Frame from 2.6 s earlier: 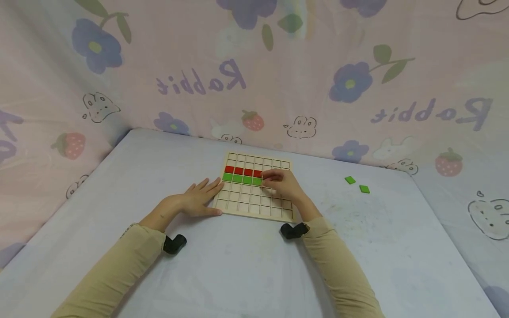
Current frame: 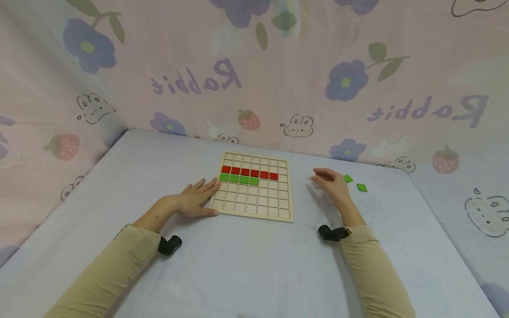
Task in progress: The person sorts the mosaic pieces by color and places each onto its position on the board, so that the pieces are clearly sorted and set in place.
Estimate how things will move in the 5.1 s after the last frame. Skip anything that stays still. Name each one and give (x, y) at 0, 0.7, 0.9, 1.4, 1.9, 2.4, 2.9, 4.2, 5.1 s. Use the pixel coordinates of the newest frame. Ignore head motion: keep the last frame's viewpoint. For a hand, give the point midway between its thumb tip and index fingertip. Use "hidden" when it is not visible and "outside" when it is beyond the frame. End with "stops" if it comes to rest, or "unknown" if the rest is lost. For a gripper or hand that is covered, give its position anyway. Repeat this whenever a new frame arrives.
green square tile: (348, 178) (348, 178) (348, 178) (348, 178) (348, 178) (345, 180) (339, 181) (330, 183) (317, 179)
right hand: (316, 174) (327, 173) (332, 172) (340, 173) (346, 175) (345, 178) (343, 181) (334, 182) (321, 179)

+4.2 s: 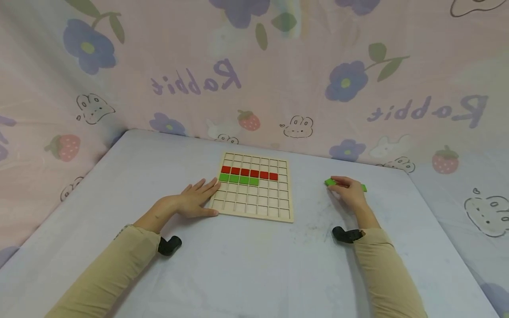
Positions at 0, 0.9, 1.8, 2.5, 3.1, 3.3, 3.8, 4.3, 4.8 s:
green square tile: (330, 183) (317, 179) (303, 181) (292, 180) (283, 180) (280, 180) (272, 182) (267, 183) (264, 182)
right hand: (334, 182) (321, 179) (306, 180) (295, 180) (286, 181) (282, 181) (274, 182) (269, 183) (268, 182)

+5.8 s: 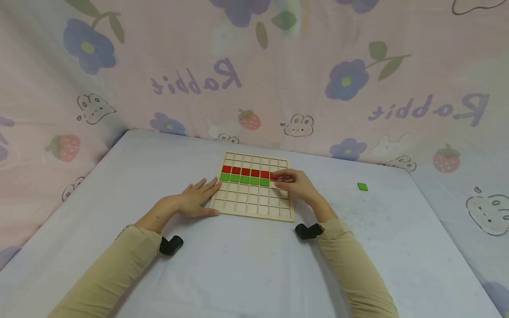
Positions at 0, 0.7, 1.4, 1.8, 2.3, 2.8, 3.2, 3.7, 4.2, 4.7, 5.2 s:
right hand: (276, 180) (290, 180) (304, 181) (312, 179) (323, 179) (334, 178) (344, 176) (353, 178) (359, 180) (360, 183) (360, 189)

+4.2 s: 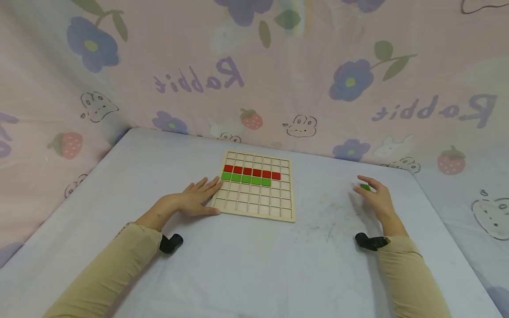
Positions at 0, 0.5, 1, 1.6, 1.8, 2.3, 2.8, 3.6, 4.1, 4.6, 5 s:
green square tile: (365, 187) (365, 188) (359, 191) (356, 192) (354, 191) (347, 190) (339, 189) (326, 187) (318, 185) (311, 184) (304, 184)
right hand: (361, 181) (362, 185) (362, 190) (360, 192) (358, 191) (352, 190) (344, 187) (330, 185) (323, 185) (314, 184) (307, 184)

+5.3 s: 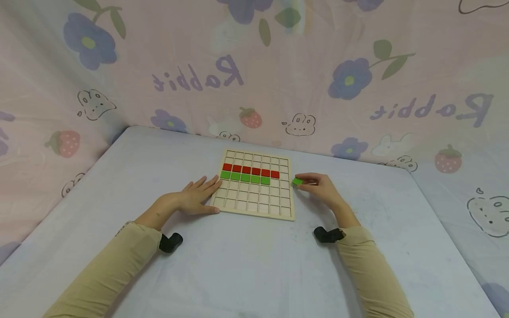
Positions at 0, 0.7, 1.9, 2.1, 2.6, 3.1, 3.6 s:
green square tile: (297, 182) (287, 181) (275, 182) stops
right hand: (300, 182) (290, 181) (280, 182) (279, 181) (283, 181) (290, 181) unknown

